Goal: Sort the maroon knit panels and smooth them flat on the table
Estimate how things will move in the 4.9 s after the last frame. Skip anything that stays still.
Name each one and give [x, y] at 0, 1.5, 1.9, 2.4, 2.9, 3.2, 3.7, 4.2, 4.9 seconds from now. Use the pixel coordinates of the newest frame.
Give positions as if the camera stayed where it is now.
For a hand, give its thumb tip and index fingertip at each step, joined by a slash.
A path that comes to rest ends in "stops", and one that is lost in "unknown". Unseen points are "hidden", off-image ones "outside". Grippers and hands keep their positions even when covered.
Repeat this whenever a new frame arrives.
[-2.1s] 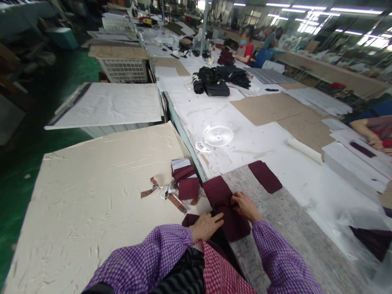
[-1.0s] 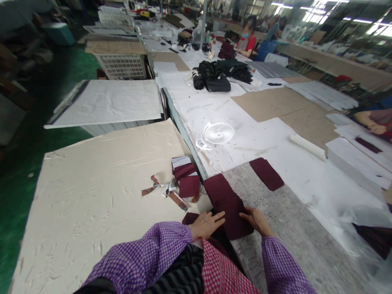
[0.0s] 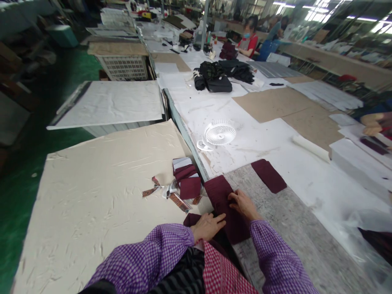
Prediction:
left hand: [218, 231]/[226, 223] [213, 237]/[225, 222] [212, 236]/[224, 221] [212, 236]/[224, 221] [214, 234]/[224, 221] stops
right hand: [232, 205]/[228, 199] [240, 215]/[239, 217] [241, 215]/[239, 217] [240, 214]/[241, 216] [236, 205]/[235, 200] [236, 205]/[236, 203] [239, 206]/[240, 202] [238, 205]/[238, 201] [238, 204]/[239, 206]

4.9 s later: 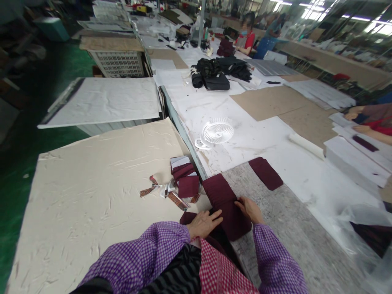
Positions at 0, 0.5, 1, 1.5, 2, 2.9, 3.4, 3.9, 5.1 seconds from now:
stack of maroon knit panels: [187, 218] [187, 218] [187, 218] [187, 218] [187, 218] [187, 218] [193, 218] [211, 211] [265, 234]
left hand: [212, 229]/[223, 219] [212, 231]/[224, 220] [214, 232]/[225, 222] [212, 235]/[225, 221] [214, 237]/[228, 222] [204, 227]/[219, 219] [193, 204]/[197, 200] [210, 197]/[204, 192] [251, 208]/[244, 191]
right hand: [236, 201]/[237, 204] [236, 201]/[239, 205] [235, 201]/[239, 205] [235, 201]/[239, 205] [235, 201]/[240, 205] [228, 217]/[228, 207] [222, 206]/[228, 195] [225, 210]/[232, 199] [281, 209]/[270, 211]

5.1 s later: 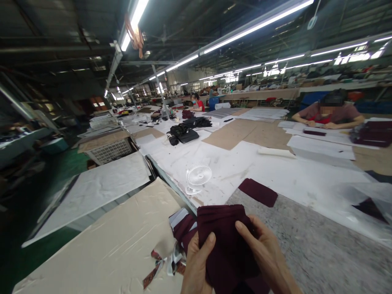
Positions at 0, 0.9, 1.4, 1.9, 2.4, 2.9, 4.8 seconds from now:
stack of maroon knit panels: [225, 247] [216, 247] [213, 246] [211, 237] [212, 238] [210, 232] [205, 225]
left hand: [216, 231]/[214, 220] [211, 229]/[213, 222] [212, 231]/[212, 225] [211, 224]/[211, 219] [215, 228]/[218, 221] [208, 220]/[207, 221] [193, 218]/[211, 216]
right hand: [235, 221]/[237, 228] [231, 229]/[232, 218] [226, 229]/[228, 225] [235, 229]/[232, 232] [227, 227]/[225, 221] [236, 226]/[234, 224] [229, 238]/[220, 229]

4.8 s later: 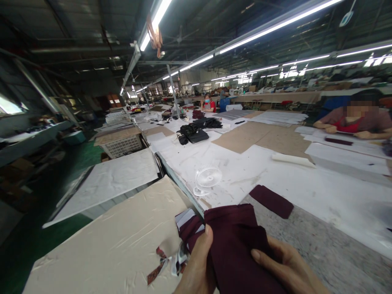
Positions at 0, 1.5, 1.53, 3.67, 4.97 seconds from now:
stack of maroon knit panels: [232, 237] [222, 215] [222, 215] hidden outside
maroon knit panels: hidden [241, 260] [241, 259] [304, 292] [271, 286]
left hand: [209, 224]/[227, 224] [222, 240]/[222, 218] [224, 242]/[222, 217] unknown
right hand: [251, 251]/[237, 239] [247, 234]/[239, 228] [246, 235]/[238, 228] [293, 260]/[292, 261] [264, 261]/[264, 254]

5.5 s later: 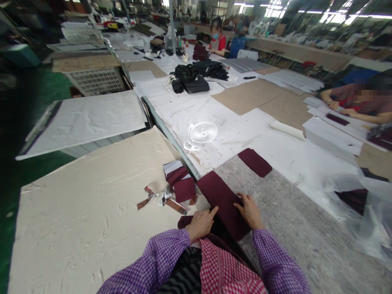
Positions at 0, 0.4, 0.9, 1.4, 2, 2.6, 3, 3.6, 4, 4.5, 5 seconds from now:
left hand: [213, 222]/[218, 207] [214, 222]/[221, 209] [214, 223]/[220, 209] [213, 224]/[220, 210] [214, 223]/[220, 209] [214, 224]/[220, 209] [213, 224]/[220, 209] [216, 232]/[226, 217] [217, 230]/[226, 215] stops
right hand: [236, 203]/[237, 195] [236, 203]/[234, 199] [237, 203]/[234, 198] [236, 203]/[234, 196] [236, 203]/[235, 197] [237, 204]/[236, 203] [237, 204]/[238, 203] [242, 210]/[242, 213] [242, 209]/[243, 213] [242, 210]/[242, 210] [237, 203]/[234, 196]

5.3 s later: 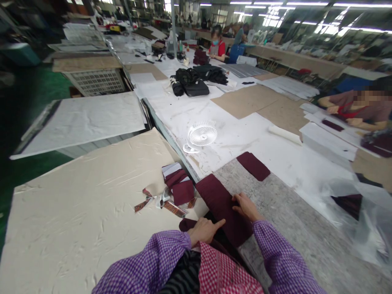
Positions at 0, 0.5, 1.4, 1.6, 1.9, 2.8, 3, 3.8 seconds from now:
right hand: [235, 208]/[233, 201] [234, 207]/[233, 206] [241, 213]/[244, 217] [241, 214]/[243, 215] [242, 213]/[241, 205] [241, 209]/[233, 200] [237, 207]/[230, 204] [244, 215]/[245, 212]

